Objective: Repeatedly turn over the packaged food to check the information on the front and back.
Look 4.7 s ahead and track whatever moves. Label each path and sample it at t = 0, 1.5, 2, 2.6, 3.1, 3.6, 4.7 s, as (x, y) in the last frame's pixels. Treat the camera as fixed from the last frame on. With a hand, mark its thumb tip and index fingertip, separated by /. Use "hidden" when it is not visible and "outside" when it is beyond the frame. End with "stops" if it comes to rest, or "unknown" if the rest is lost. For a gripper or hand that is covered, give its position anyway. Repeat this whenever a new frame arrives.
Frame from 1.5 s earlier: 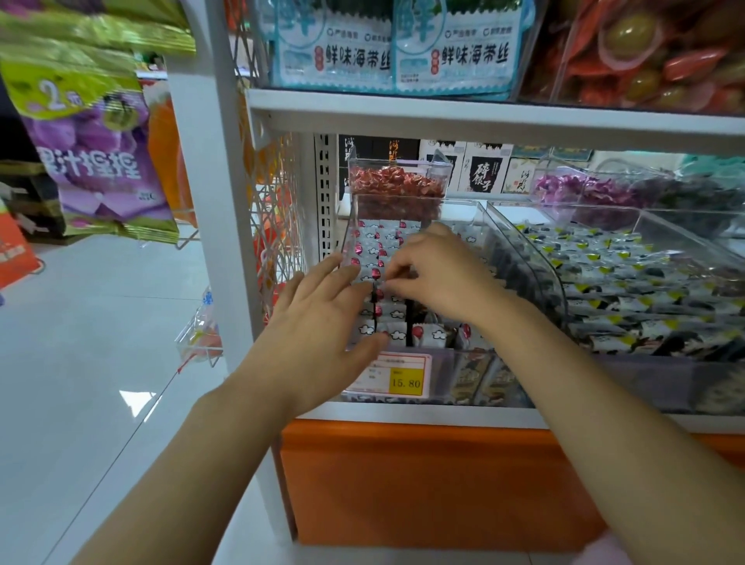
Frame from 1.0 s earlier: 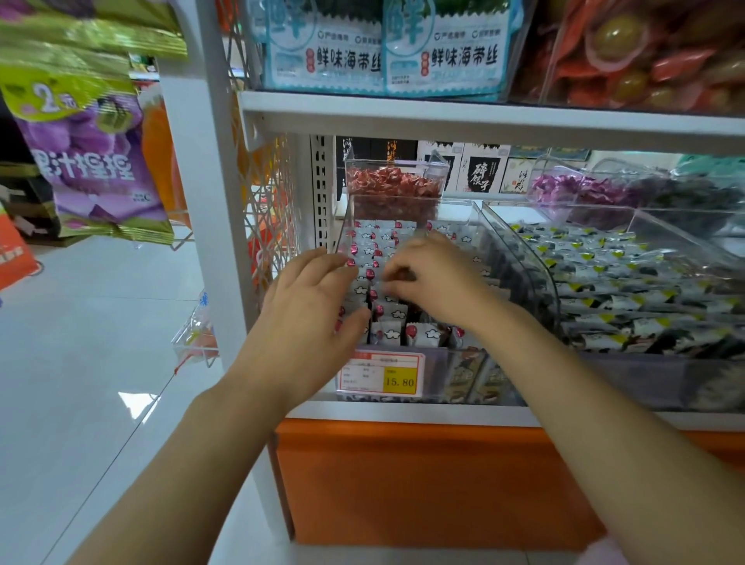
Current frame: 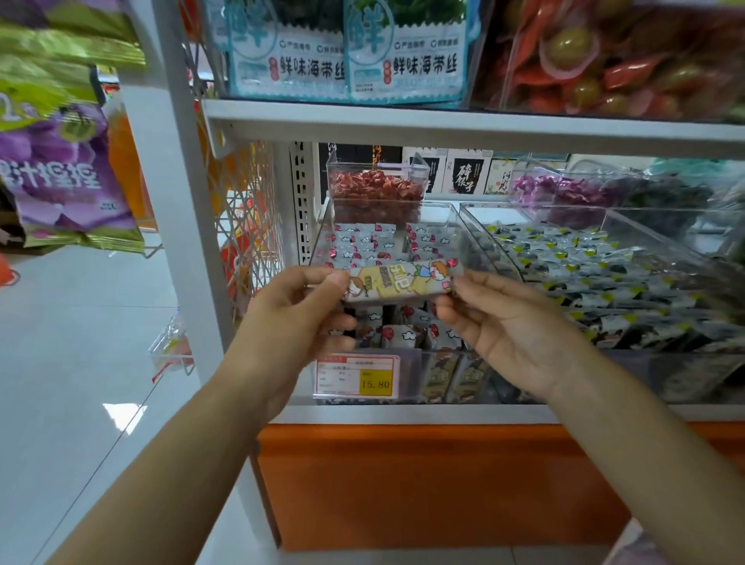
small white and yellow snack packet: (399, 280) (417, 307) (401, 317) (382, 292) (442, 256) (408, 269) hidden
left hand: (343, 276)/(348, 282) (395, 316)/(394, 283) (373, 294)/(377, 304) (332, 260)/(351, 289) (382, 309)/(394, 272) (377, 318)/(383, 312) (359, 322)/(345, 266)
right hand: (455, 290)/(441, 279) (440, 274)/(441, 295) (425, 280)/(420, 291) (411, 308)/(407, 252) (454, 246)/(461, 233) (404, 246)/(418, 227) (360, 291)/(351, 292)

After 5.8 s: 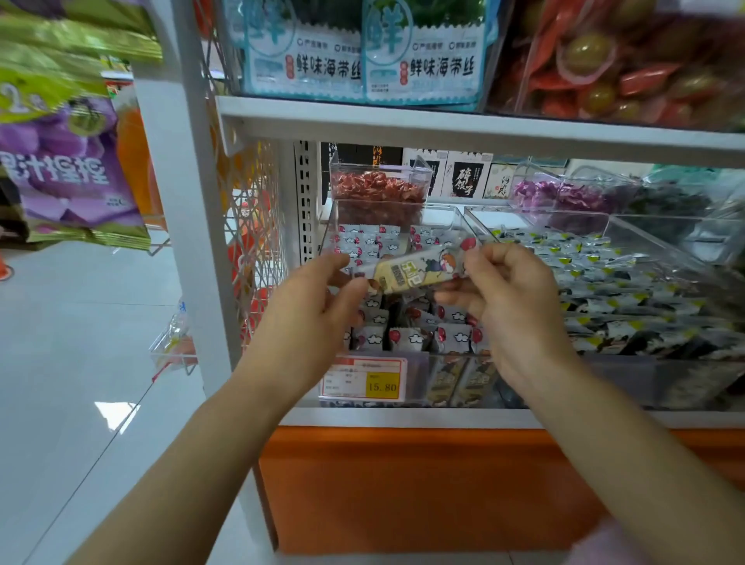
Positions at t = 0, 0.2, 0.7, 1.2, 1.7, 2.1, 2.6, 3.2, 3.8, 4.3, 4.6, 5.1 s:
small white and yellow snack packet: (413, 269) (406, 277) (412, 270) (419, 282) (419, 295) (429, 298) (427, 299) (409, 320) (445, 250) (399, 256) (399, 242) (397, 259)
left hand: (362, 274)/(355, 240) (350, 268)/(361, 274) (352, 279)/(367, 254) (364, 301)/(388, 260) (382, 294)/(386, 263) (400, 303)/(399, 279) (371, 301)/(393, 263) (379, 283)/(377, 308) (363, 273)/(357, 250) (387, 316)/(373, 302) (387, 317)/(373, 288) (390, 314)/(367, 284)
right hand: (466, 253)/(458, 262) (459, 275)/(452, 277) (471, 296)/(462, 276) (475, 273)/(467, 282) (456, 287)/(456, 288) (461, 283)/(473, 304) (466, 280)/(469, 295) (442, 292)/(442, 308) (472, 244)/(474, 230) (416, 228)/(412, 225) (419, 215)/(419, 210) (414, 230)/(417, 235)

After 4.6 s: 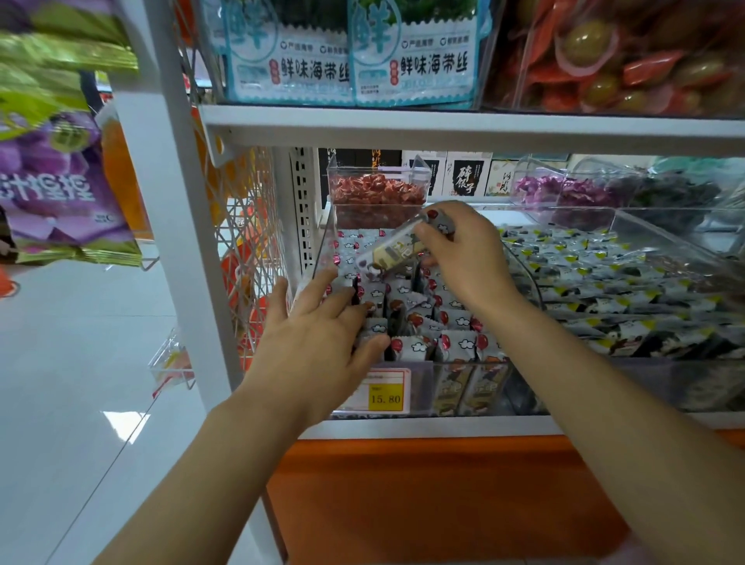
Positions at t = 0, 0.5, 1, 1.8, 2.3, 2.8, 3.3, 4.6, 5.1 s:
small white and yellow snack packet: (398, 247) (397, 265) (397, 260) (414, 253) (387, 263) (370, 290) hidden hidden hidden
small white and yellow snack packet: hidden hidden hidden hidden hidden hidden (370, 274) (415, 274) (416, 280)
left hand: (388, 327)/(373, 295) (390, 324)/(367, 291) (397, 326)/(378, 290) (422, 316)/(386, 294) (405, 324)/(382, 313) (378, 321)/(362, 270) (371, 320)/(348, 270) (350, 276)/(364, 282) (368, 285)/(374, 270)
right hand: (418, 218)/(418, 213) (414, 235)/(416, 239) (408, 231)/(419, 245) (423, 230)/(429, 227) (391, 247)/(389, 227) (361, 285)/(357, 285) (358, 272)/(362, 269) (468, 289)/(463, 282) (472, 284)/(470, 278)

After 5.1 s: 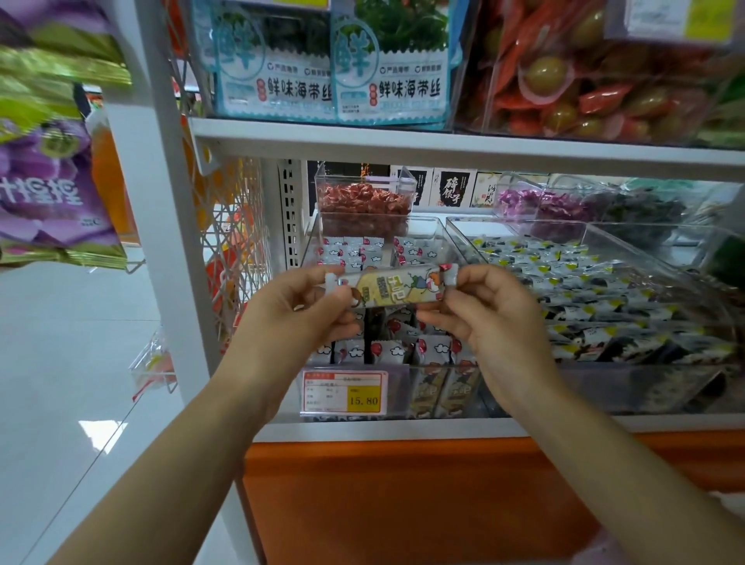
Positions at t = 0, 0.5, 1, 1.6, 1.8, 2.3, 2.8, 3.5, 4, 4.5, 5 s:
small white and yellow snack packet: (393, 287) (396, 303) (396, 325) (401, 307) (388, 284) (393, 244) (360, 257) hidden hidden hidden hidden
small white and yellow snack packet: hidden hidden hidden hidden hidden hidden hidden (354, 266) (402, 246) (404, 281) (401, 291)
left hand: (347, 290)/(354, 276) (358, 301)/(360, 265) (372, 302)/(364, 311) (382, 315)/(372, 265) (364, 290)/(353, 253) (360, 298)/(337, 253) (361, 300)/(335, 263) (359, 306)/(340, 265) (330, 265)/(329, 239) (345, 276)/(351, 287) (364, 283)/(356, 292)
right hand: (446, 291)/(444, 285) (427, 294)/(419, 287) (423, 289)/(424, 312) (437, 284)/(423, 294) (410, 300)/(418, 251) (394, 237)/(410, 226) (344, 266)/(354, 243) (347, 265)/(350, 268) (441, 228)/(443, 233) (452, 278)/(444, 285) (449, 296)/(450, 292)

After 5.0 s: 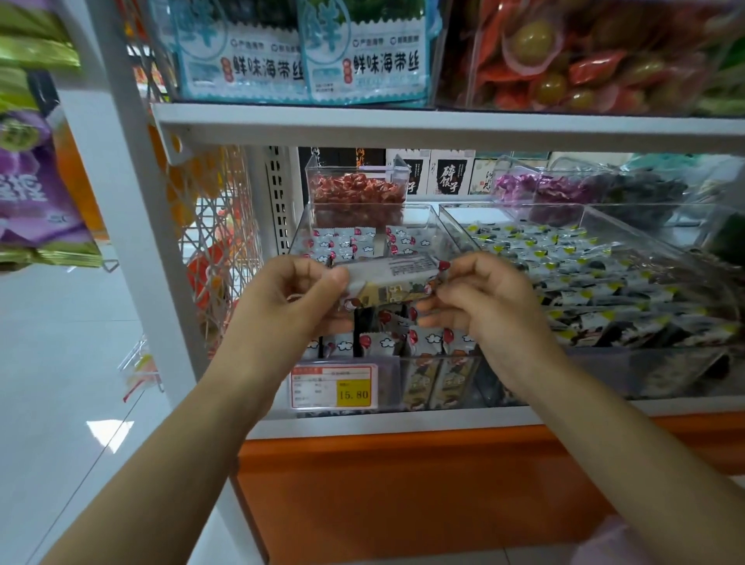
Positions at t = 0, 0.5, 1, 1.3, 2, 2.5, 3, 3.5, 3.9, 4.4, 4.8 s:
small white and yellow snack packet: (388, 281) (400, 298) (387, 315) (386, 315) (406, 246) (351, 238) hidden hidden hidden hidden hidden
small white and yellow snack packet: hidden hidden hidden hidden hidden hidden (344, 245) (344, 235) (390, 248) (380, 266) (381, 271)
left hand: (346, 273)/(341, 283) (366, 303)/(351, 283) (347, 285)/(355, 306) (342, 280)/(350, 303) (351, 260)/(321, 209) (346, 287)/(318, 243) (348, 288)/(321, 251) (345, 288)/(323, 248) (337, 266)/(331, 225) (316, 262)/(345, 280) (317, 266)/(337, 292)
right hand: (439, 284)/(440, 280) (429, 268)/(421, 288) (413, 276)/(405, 298) (416, 278)/(409, 302) (429, 245)/(424, 239) (339, 238)/(345, 221) (349, 232)/(337, 234) (343, 215)/(343, 221) (435, 223)/(434, 226) (440, 271)/(431, 258) (438, 262)/(432, 265)

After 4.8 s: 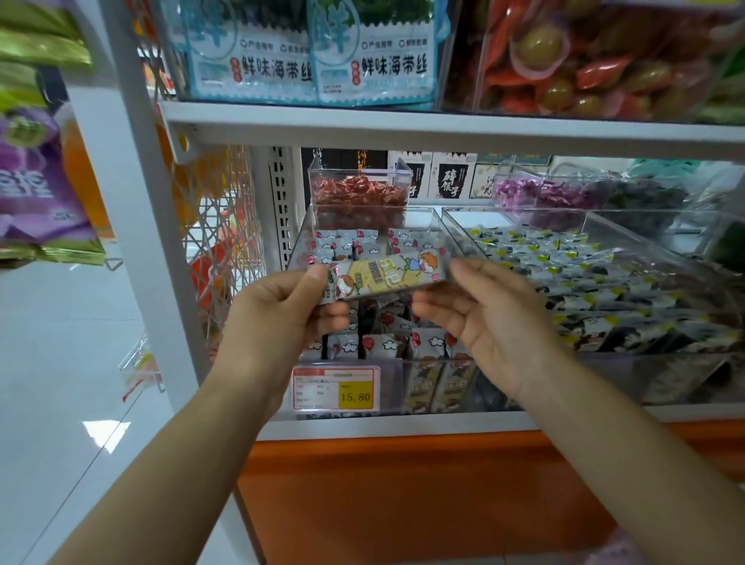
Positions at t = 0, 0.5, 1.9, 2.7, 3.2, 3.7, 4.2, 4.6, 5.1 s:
small white and yellow snack packet: (385, 273) (396, 276) (389, 313) (389, 304) (392, 238) (350, 228) hidden hidden hidden
small white and yellow snack packet: hidden hidden hidden hidden hidden hidden (348, 234) (345, 226) (391, 264)
left hand: (321, 266)/(341, 293) (346, 292)/(357, 274) (352, 282)/(358, 301) (349, 282)/(360, 259) (324, 241)/(301, 202) (339, 284)/(314, 239) (344, 289)/(321, 247) (343, 288)/(322, 248) (350, 257)/(336, 223)
right hand: (442, 264)/(436, 267) (436, 285)/(427, 253) (414, 287)/(417, 299) (418, 292)/(407, 297) (415, 245)/(423, 223) (344, 228)/(348, 212) (347, 217)/(344, 220) (342, 211)/(343, 211) (439, 243)/(435, 252)

